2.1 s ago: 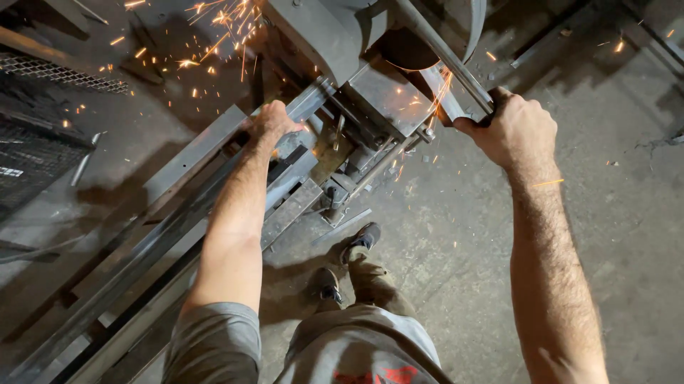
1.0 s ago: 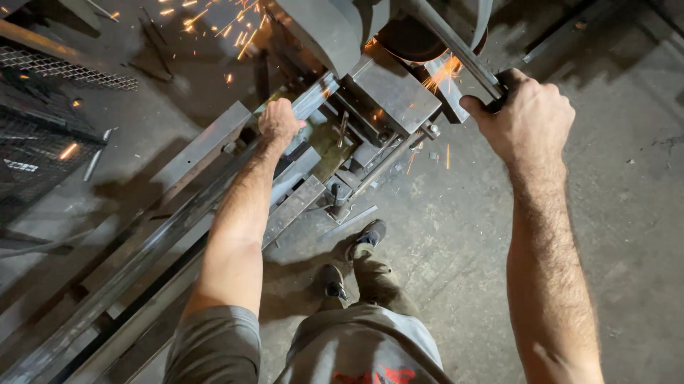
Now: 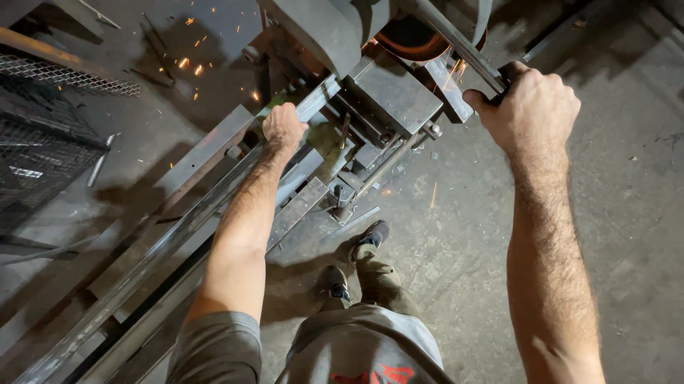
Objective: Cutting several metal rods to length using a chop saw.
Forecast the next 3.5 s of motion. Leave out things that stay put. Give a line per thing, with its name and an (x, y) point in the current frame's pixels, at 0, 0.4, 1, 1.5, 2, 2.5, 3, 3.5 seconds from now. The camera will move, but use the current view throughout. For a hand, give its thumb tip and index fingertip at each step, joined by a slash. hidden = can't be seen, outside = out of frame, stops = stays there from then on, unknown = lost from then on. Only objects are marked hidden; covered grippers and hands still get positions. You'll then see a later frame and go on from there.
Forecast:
long steel bar: (201, 211) (206, 213) (202, 243) (201, 274) (233, 250) (228, 308) outside outside
chop saw head with handle: (376, 19) (382, 19) outside outside outside outside outside hidden
left hand: (306, 126)/(293, 117) (310, 128)/(296, 118) (292, 158)/(263, 140) (156, 332)/(114, 324) (121, 369)/(97, 367) outside outside outside
right hand: (466, 99)/(507, 80) (468, 92)/(512, 67) outside (216, 153)/(198, 116) (220, 274)/(213, 248) (267, 291)/(247, 277) (346, 311)/(351, 280) outside

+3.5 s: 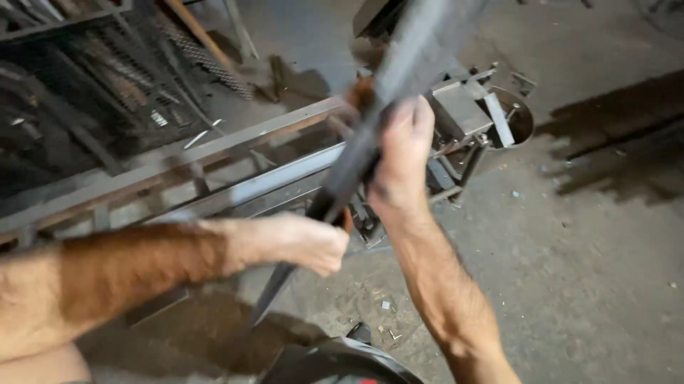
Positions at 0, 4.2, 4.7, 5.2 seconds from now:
long steel bar: (351, 165) (276, 139) (265, 165) (264, 148)
chop saw head with handle: hidden outside outside (455, 13)
left hand: (316, 238)/(318, 223) (308, 137)/(304, 134) (303, 158)/(297, 157) (312, 141)/(310, 125)
right hand: (353, 129)/(356, 91) outside unknown

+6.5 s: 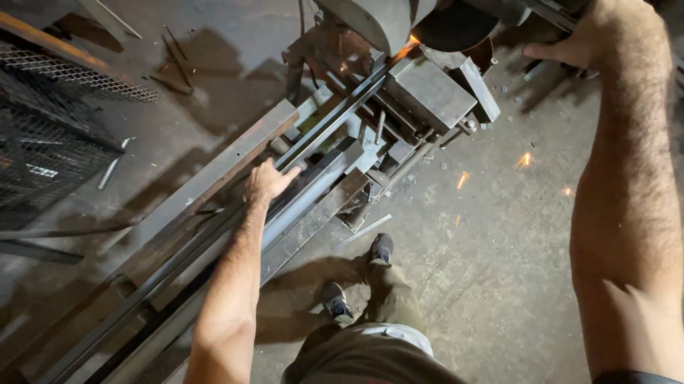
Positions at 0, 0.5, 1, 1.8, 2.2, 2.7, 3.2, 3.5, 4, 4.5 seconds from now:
left hand: (299, 170)/(268, 157) (293, 176)/(274, 167) stops
right hand: (535, 59)/outside (534, 55)/(574, 6) (533, 59)/(569, 12) (528, 64)/(571, 15) (530, 66)/(571, 27) (529, 71)/(569, 42) (529, 71)/(566, 36) (534, 74)/(572, 43) (534, 74)/(575, 42) (535, 77)/(578, 45)

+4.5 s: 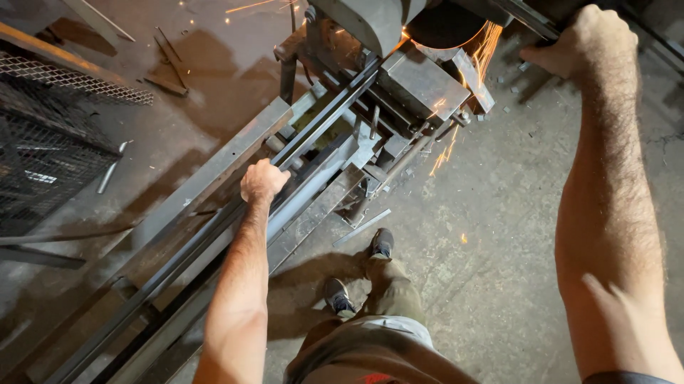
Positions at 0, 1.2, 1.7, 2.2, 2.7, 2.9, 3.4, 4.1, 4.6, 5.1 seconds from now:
right hand: (529, 59)/(572, 24) (527, 61)/(559, 8) (523, 64)/(566, 34) (515, 68)/(568, 49) (519, 73)/(564, 55) (518, 74)/(564, 55) (518, 77)/(564, 54) (516, 80)/(559, 60) (513, 80)/(563, 62) (514, 87)/(561, 67)

